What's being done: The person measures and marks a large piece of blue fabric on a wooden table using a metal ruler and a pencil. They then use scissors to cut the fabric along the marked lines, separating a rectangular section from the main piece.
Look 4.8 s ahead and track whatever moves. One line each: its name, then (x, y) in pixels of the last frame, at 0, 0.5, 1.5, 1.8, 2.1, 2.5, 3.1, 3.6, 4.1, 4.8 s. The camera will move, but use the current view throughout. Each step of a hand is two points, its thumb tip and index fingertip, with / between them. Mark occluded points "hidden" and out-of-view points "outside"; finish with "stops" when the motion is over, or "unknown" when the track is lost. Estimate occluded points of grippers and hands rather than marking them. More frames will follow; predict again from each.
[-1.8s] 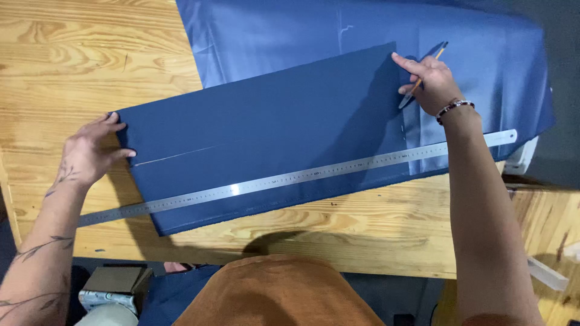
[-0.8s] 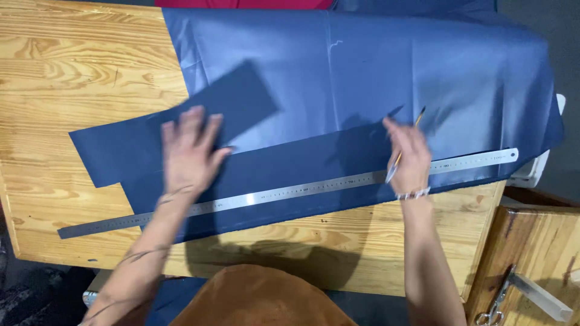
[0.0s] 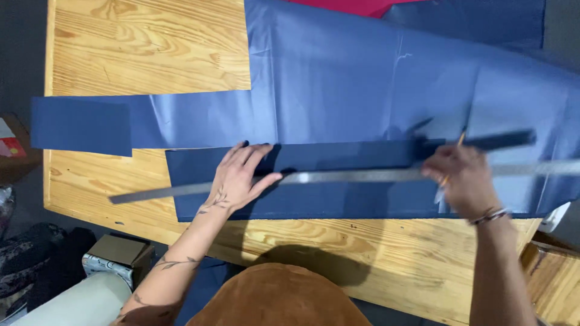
long metal ruler: (361, 176) (364, 106) (363, 101) (361, 102) (364, 103) (338, 104) (371, 184) (353, 192) stops
orange pen with clear cap: (451, 165) (507, 101) (470, 104) (484, 94) (466, 109) (451, 117) (455, 177) (410, 142) (478, 122) (473, 135)
large blue fabric sheet: (362, 127) (362, 127) (362, 127) (362, 127) (362, 127) (318, 120) (334, 121) (368, 123) (384, 142) (360, 138)
left hand: (281, 174)/(271, 146) (287, 103)/(274, 91) (296, 122)/(273, 95) (279, 122)/(259, 97) (146, 136)/(96, 132) (115, 137)/(104, 138) (118, 80)/(103, 63) (338, 179)/(344, 146) (218, 120)/(211, 96) (204, 127)/(200, 103)
right hand: (423, 170)/(426, 168) (482, 101)/(483, 103) (456, 88)/(460, 76) (453, 91)/(459, 79) (442, 98)/(448, 87) (441, 105)/(449, 104) (429, 171)/(423, 170) (394, 121)/(410, 133) (453, 121)/(480, 89) (448, 134)/(448, 116)

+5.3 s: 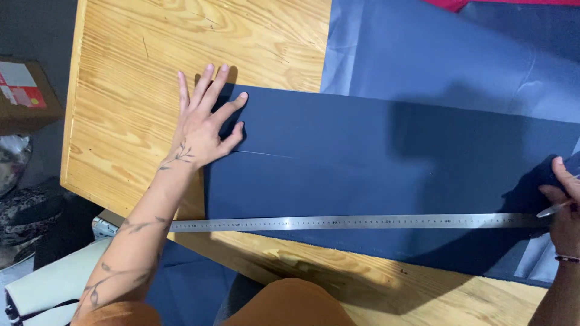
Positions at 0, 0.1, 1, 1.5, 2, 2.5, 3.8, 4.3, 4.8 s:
orange pen with clear cap: (562, 206) (564, 206) outside outside outside outside (559, 204) stops
large blue fabric sheet: (399, 154) (399, 157) (406, 155) (405, 154) (418, 156) (424, 156) (401, 146) (399, 151) (400, 153)
left hand: (241, 122)/(247, 100) (239, 130)/(245, 97) (327, 159)/(326, 120) (317, 158)/(291, 104) (291, 141)/(266, 100) (296, 144)/(267, 100) (281, 137)/(251, 98) (216, 123)/(224, 105) (212, 138)/(221, 105)
right hand: (543, 189)/(555, 163) (545, 187)/(555, 162) (549, 185)/(562, 165) (549, 183)/(561, 161) (571, 180)/(573, 160) (566, 178)/(574, 158) (553, 182)/(558, 159) unknown

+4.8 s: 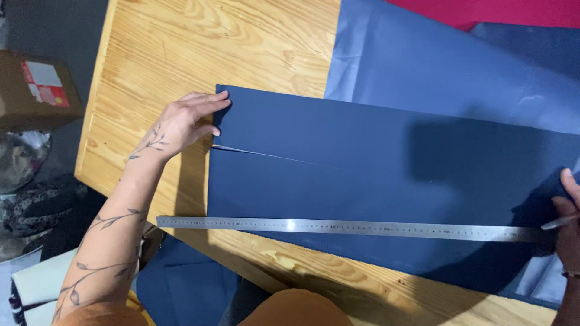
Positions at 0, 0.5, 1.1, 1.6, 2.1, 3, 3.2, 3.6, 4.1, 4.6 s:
long metal ruler: (388, 229) (388, 229) (380, 226) (408, 225) (434, 181) (441, 140) (444, 133) (443, 130) (439, 125) (434, 124)
orange pen with clear cap: (564, 221) outside (490, 236) (499, 246) outside outside outside outside outside outside
large blue fabric sheet: (403, 163) (402, 158) (402, 157) (397, 153) (418, 159) stops
left hand: (219, 133)/(229, 102) (224, 134)/(238, 101) (360, 154)/(361, 133) (51, 114)/(50, 109) (293, 172)/(295, 152) (367, 154)/(350, 111) (365, 156)/(349, 112) (365, 152)/(352, 113) (365, 156)/(355, 113) (371, 154)/(361, 112)
right hand: (560, 198)/(562, 176) (558, 201)/(563, 175) (448, 250)/(462, 229) (474, 235)/(471, 227) (566, 171)/(548, 171) (579, 168)/outside outside outside outside outside

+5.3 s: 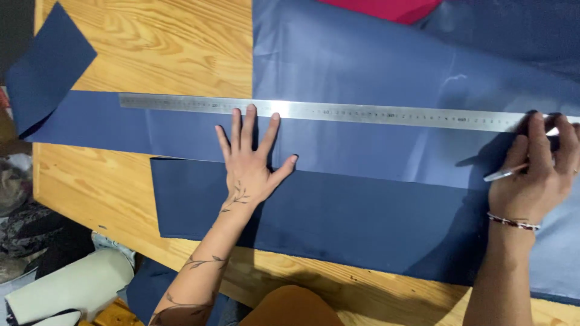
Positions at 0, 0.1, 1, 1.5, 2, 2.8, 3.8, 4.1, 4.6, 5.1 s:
long metal ruler: (391, 115) (392, 116) (381, 114) (381, 114) (381, 114) (381, 114) (413, 122) (413, 127) (377, 120) (401, 123)
orange pen with clear cap: (533, 163) (532, 163) outside outside outside (418, 93) (499, 170) (505, 179) (481, 175) (453, 170)
left hand: (296, 155)/(277, 115) (295, 155)/(276, 115) (330, 181)/(312, 111) (332, 180)/(316, 109) (332, 180)/(316, 109) (331, 179)/(309, 110) (273, 166)/(247, 119) (230, 146)/(234, 120) (229, 147)/(225, 121) (176, 141)/(163, 115)
right hand: (526, 134)/(534, 113) (525, 134)/(533, 113) outside (574, 98)/(577, 99) outside (406, 99)/(401, 101) (505, 146)/(507, 150) (519, 158)/(506, 181) unknown

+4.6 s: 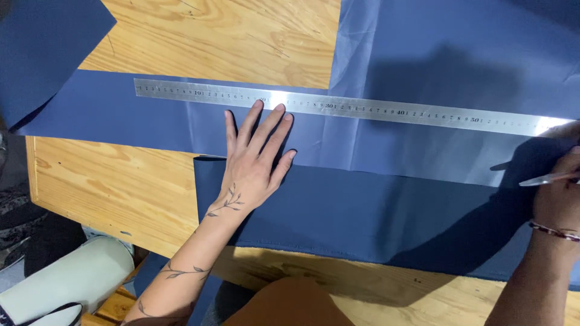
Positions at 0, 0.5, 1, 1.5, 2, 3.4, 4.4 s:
long metal ruler: (475, 120) (465, 115) (460, 108) (460, 115) (410, 222) (402, 231) (402, 231)
orange pen with clear cap: (552, 175) (538, 173) (570, 117) (574, 143) (502, 258) outside outside
large blue fabric sheet: (430, 149) (430, 149) (428, 138) (432, 136) (424, 163) (460, 145) (420, 149)
left hand: (294, 149)/(291, 117) (230, 142)/(218, 111) (73, 104)/(30, 59) (84, 89)/(48, 57) outside (426, 187)/(453, 168) (204, 165)/(203, 111)

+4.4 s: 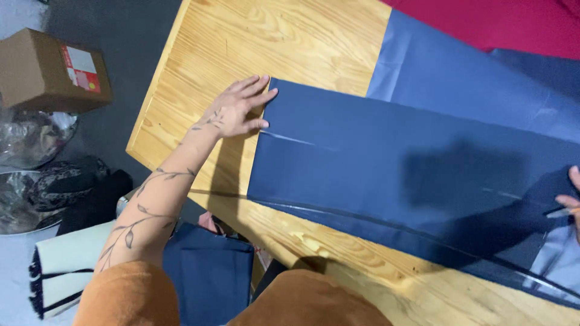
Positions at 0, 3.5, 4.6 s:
orange pen with clear cap: (566, 212) outside outside
large blue fabric sheet: (426, 158) (374, 135) (502, 187)
left hand: (267, 127)/(276, 91) (314, 123)/(290, 88) (566, 175)/(576, 166)
right hand: (569, 195)/(574, 170) outside (543, 197)/(577, 160)

